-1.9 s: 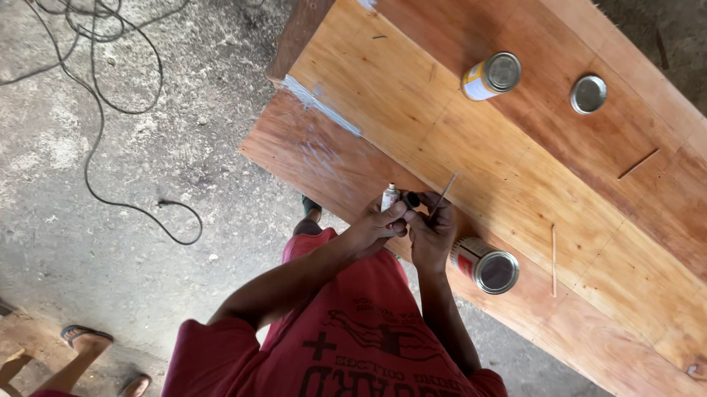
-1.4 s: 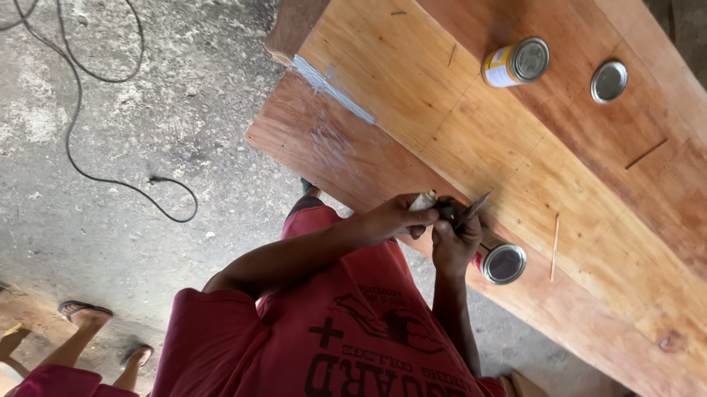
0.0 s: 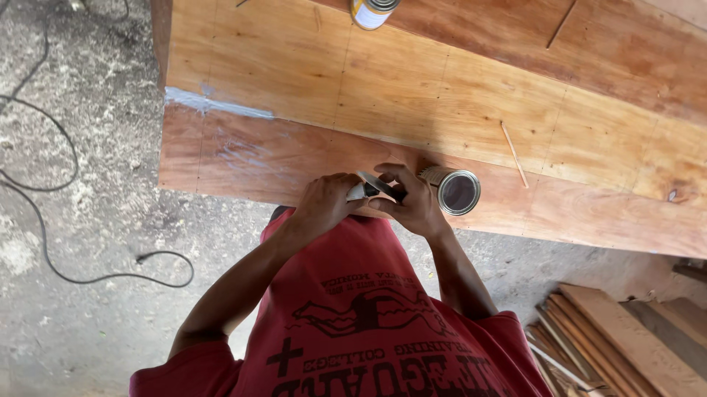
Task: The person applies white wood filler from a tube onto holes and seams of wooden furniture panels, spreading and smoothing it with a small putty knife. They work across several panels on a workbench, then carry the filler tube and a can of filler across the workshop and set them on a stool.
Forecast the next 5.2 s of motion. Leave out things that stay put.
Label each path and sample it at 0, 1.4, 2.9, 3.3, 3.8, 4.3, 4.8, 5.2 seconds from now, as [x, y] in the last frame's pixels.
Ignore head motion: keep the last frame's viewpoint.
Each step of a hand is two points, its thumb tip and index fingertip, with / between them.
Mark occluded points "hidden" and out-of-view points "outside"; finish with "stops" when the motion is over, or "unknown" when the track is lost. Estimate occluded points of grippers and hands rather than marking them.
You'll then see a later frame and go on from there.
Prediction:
small white tube with black cap: [358, 192] [397, 223] [389, 219] [350, 258] [354, 257] [370, 285] [377, 329] [400, 310]
small putty knife with black handle: [382, 186] [409, 210] [440, 180] [484, 15] [474, 83] [500, 99] [532, 118] [493, 127]
round metal can lid: outside outside outside outside [473, 68] [483, 103] [493, 140] [459, 144]
left hand: [366, 199]/[358, 189] [397, 228]/[387, 220] [397, 221]/[385, 214] [361, 255]/[350, 258] [363, 263]/[350, 264] [378, 286]/[365, 287] [387, 326]/[376, 325] [410, 310]/[398, 311]
right hand: [373, 202]/[382, 174] [408, 222]/[410, 215] [433, 199]/[447, 194] [475, 17]/[483, 8] [460, 80]/[456, 69] [403, 135]/[403, 129] [519, 142]/[521, 140] [489, 136]/[486, 137]

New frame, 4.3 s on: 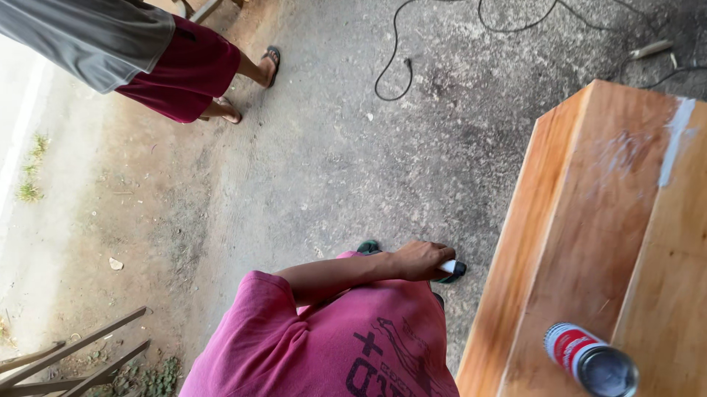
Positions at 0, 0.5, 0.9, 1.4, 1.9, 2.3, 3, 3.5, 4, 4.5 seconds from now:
small white tube with black cap: [449, 267] [383, 266] [429, 296] [407, 288] [381, 271] [363, 256] [544, 343] [585, 370] [527, 201] [368, 79]
small putty knife with black handle: outside outside outside outside [619, 383] [601, 379] [629, 395] outside outside outside
red and white filler can: [590, 360] [590, 360] [590, 360] [590, 360] [590, 360] [590, 360] [590, 360] [594, 370] [537, 196] [372, 73]
round metal can lid: outside outside outside [625, 389] [614, 380] [611, 378] [611, 378] [591, 373] [539, 198] [372, 73]
yellow and white can: outside outside outside outside outside outside outside outside outside [693, 55]
left hand: [447, 275]/[445, 261] [387, 277]/[386, 266] [430, 307]/[427, 292] [412, 299]/[405, 286] [386, 280]/[380, 269] [368, 263]/[365, 252] [538, 346]/[554, 343] [560, 367]/[631, 372] [518, 225]/[545, 171] [380, 95]/[359, 56]
right hand: [624, 331]/[628, 332] outside outside outside [593, 373]/[613, 378] [583, 375]/[599, 374] [610, 390]/[636, 394] outside outside unknown

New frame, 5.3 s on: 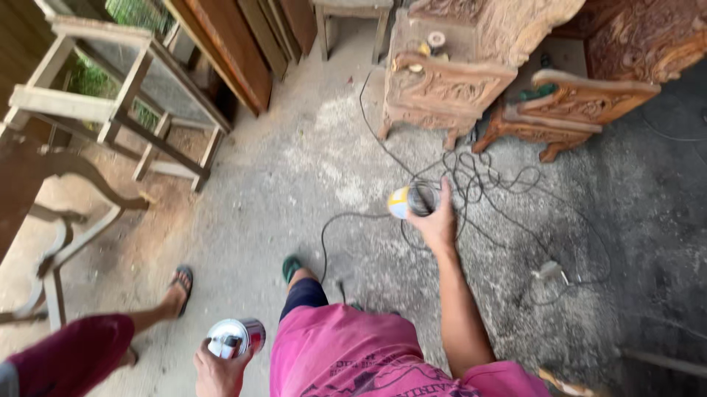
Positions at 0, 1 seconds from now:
small white tube with black cap: [224, 346] outside
small putty knife with black handle: [423, 200] [412, 29]
red and white filler can: [237, 339] outside
round metal can lid: [228, 340] outside
yellow and white can: [410, 202] outside
left hand: [253, 347]/[207, 339] [305, 0]/outside
right hand: [409, 217]/[448, 180] [395, 40]/[433, 19]

